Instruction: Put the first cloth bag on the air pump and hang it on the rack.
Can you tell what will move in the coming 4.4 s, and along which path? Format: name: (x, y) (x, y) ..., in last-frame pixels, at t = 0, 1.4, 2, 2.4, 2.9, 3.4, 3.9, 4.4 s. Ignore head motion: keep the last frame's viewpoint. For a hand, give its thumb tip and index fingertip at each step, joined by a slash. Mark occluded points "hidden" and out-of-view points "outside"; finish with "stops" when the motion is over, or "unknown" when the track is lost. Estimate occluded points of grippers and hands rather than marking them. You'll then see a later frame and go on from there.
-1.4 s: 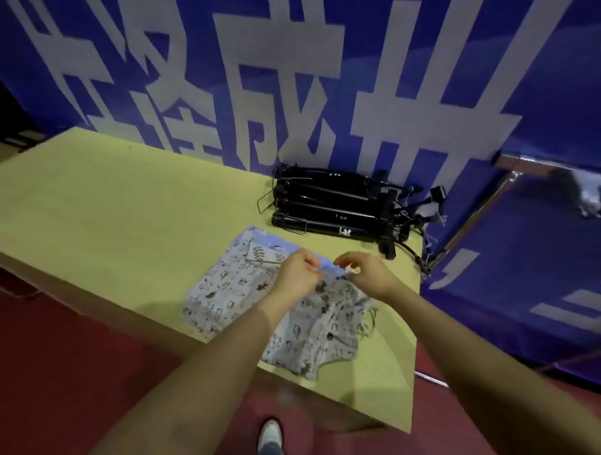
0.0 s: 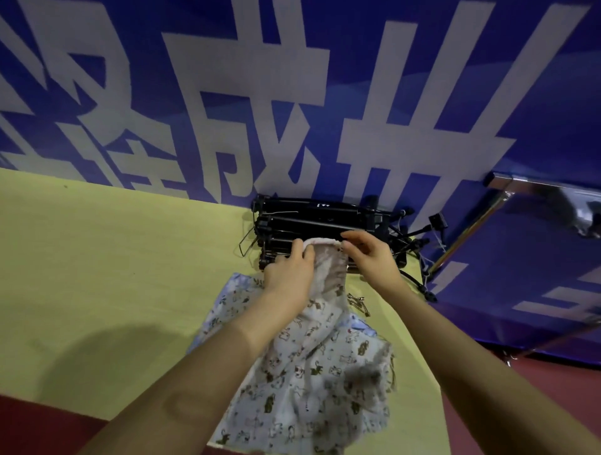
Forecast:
white animal-print drawstring bag: (305, 347) (304, 327) (285, 296) (286, 274) (287, 267) (290, 273) (291, 277) (286, 285)
black air pump: (321, 206) (321, 206) (321, 206) (321, 206) (317, 206) (330, 188) (378, 187) (371, 236)
left hand: (291, 289)/(305, 241) (293, 272)/(300, 235) (265, 248)/(263, 216) (276, 227)/(271, 201) (274, 221)/(279, 201) (284, 219)/(289, 202) (289, 228)/(294, 202) (278, 249)/(276, 194)
right hand: (342, 242)/(338, 235) (312, 282)/(313, 275) (311, 245)/(314, 250) (318, 213)/(315, 214) (319, 213)/(320, 202) (332, 201)/(339, 181) (368, 206)/(385, 178) (373, 259)/(378, 235)

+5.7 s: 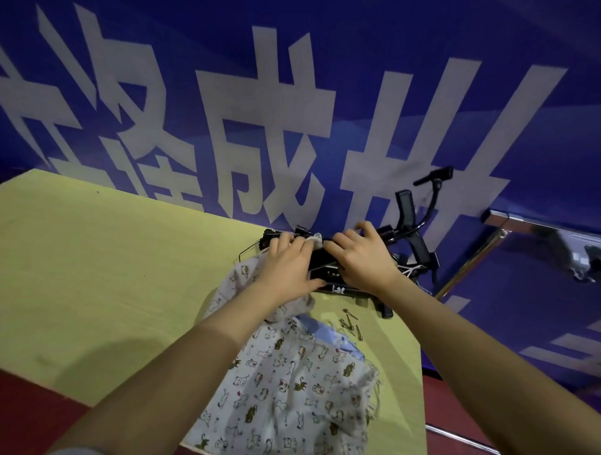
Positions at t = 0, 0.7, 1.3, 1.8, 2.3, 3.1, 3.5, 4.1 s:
white animal-print drawstring bag: (246, 286) (281, 299) (289, 305) (286, 306) (295, 277) (283, 270) (279, 256) (271, 256)
black air pump: (347, 246) (310, 206) (288, 228) (280, 229) (292, 198) (298, 218) (296, 205) (283, 214)
left hand: (326, 273)/(316, 234) (304, 235)/(289, 234) (300, 242)/(285, 231) (299, 239)/(279, 189) (301, 212)/(307, 181) (288, 228)/(292, 212) (288, 203)/(301, 184) (322, 158)/(310, 161)
right hand: (343, 260)/(331, 245) (299, 253)/(309, 249) (313, 222)/(301, 219) (322, 218)/(312, 216) (330, 160)/(316, 149) (330, 146)/(318, 138) (327, 102)/(328, 131) (298, 97)/(297, 128)

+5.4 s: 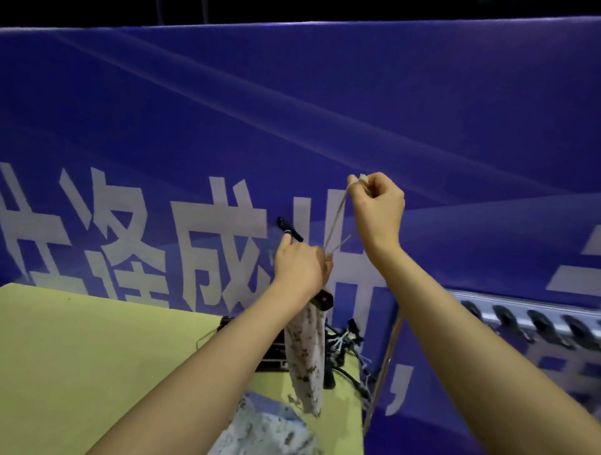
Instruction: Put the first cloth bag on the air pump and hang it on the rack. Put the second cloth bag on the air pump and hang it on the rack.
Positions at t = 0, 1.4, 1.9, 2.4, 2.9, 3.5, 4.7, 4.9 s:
white animal-print drawstring bag: (306, 352) (439, 423) (417, 409) (428, 409) stops
black air pump: (317, 302) (450, 401) (435, 397) (437, 388) stops
white animal-print drawstring bag: (268, 436) (268, 436) (268, 436) (268, 436) (268, 436) outside (233, 412) (240, 418)
left hand: (327, 248)/(309, 265) (451, 333)/(463, 341) (446, 334)/(453, 342) (411, 337)/(412, 341) (304, 362)/(307, 365) (265, 417)/(273, 404) (263, 370)/(261, 365) (244, 385)/(258, 373)
right hand: (355, 174)/(366, 196) (476, 323)/(471, 326) (467, 331)/(467, 339) (432, 330)/(434, 339) (331, 356)/(329, 360) (279, 411)/(280, 412) (273, 372)/(273, 355) (287, 365)/(280, 358)

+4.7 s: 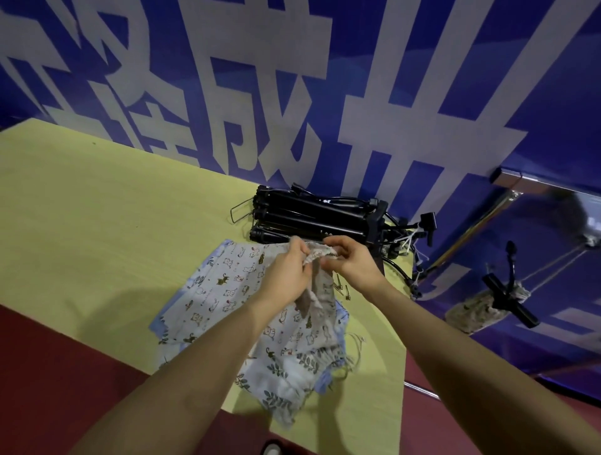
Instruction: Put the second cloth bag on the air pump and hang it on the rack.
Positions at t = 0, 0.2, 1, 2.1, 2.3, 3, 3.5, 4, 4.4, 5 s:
white animal-print drawstring bag: (272, 296) (281, 301) (295, 304) (287, 286) (284, 281) (274, 273) (277, 276) (285, 281) (288, 297) (254, 273)
black air pump with long hose: (317, 208) (317, 208) (317, 208) (317, 208) (322, 211) (323, 215) (338, 194) (364, 248) (373, 287) (364, 228)
small metal inflation needle: hidden hidden (348, 295) (315, 222) hidden hidden hidden hidden hidden hidden
left hand: (309, 259)/(307, 253) (285, 271)/(302, 260) (299, 264)/(312, 236) (293, 234)/(295, 219) (283, 222)/(288, 220) (281, 213)/(281, 208) (280, 218)/(281, 205) (289, 248)/(286, 208) (291, 275)/(300, 220) (327, 257)/(319, 236)
right hand: (320, 261)/(322, 243) (338, 256)/(330, 246) (348, 295)/(354, 291) (325, 223)/(322, 221) (338, 219)/(334, 205) (323, 217)/(329, 203) (334, 201)/(333, 176) (368, 263)/(359, 233) (378, 296)/(364, 267) (343, 237)/(332, 227)

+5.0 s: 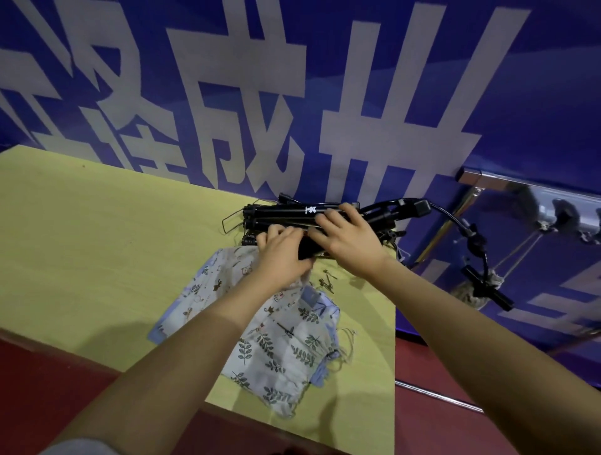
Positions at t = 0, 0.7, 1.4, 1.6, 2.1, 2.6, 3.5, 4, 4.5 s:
white animal-print drawstring bag: (249, 272) (272, 292) (282, 281) (282, 282) (275, 280) (259, 266) (244, 244) (244, 242) (246, 235)
black air pump with long hose: (347, 228) (312, 196) (303, 204) (305, 207) (300, 208) (284, 200) (260, 183) (249, 192) (260, 184)
left hand: (315, 254)/(307, 236) (304, 228)/(296, 222) (292, 235)/(284, 218) (290, 245)/(284, 216) (270, 238)/(271, 228) (264, 189)/(254, 141) (217, 167)/(233, 141) (215, 170)/(221, 151) (218, 169)/(233, 156)
right hand: (328, 234)/(318, 227) (305, 244)/(303, 234) (295, 214)/(301, 204) (296, 206)/(302, 204) (294, 195)/(301, 194) (262, 211)/(277, 200) (302, 178)/(284, 164) (294, 166)/(286, 162) (291, 87)/(280, 83)

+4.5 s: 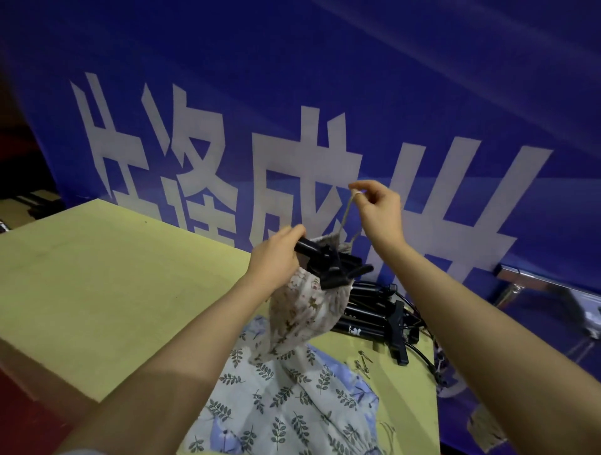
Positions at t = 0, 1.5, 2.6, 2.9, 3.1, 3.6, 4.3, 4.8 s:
white animal-print drawstring bag: (305, 308) (325, 319) outside outside outside outside (554, 438) (554, 438)
black air pump with long hose: (321, 263) (364, 288) outside outside outside (597, 454) (578, 435) (578, 435)
left hand: (288, 246)/(302, 237) (355, 247)/(351, 259) outside outside outside outside outside (598, 393)/(597, 393)
right hand: (359, 190)/(349, 187) (369, 152)/(377, 171) outside outside outside outside outside outside

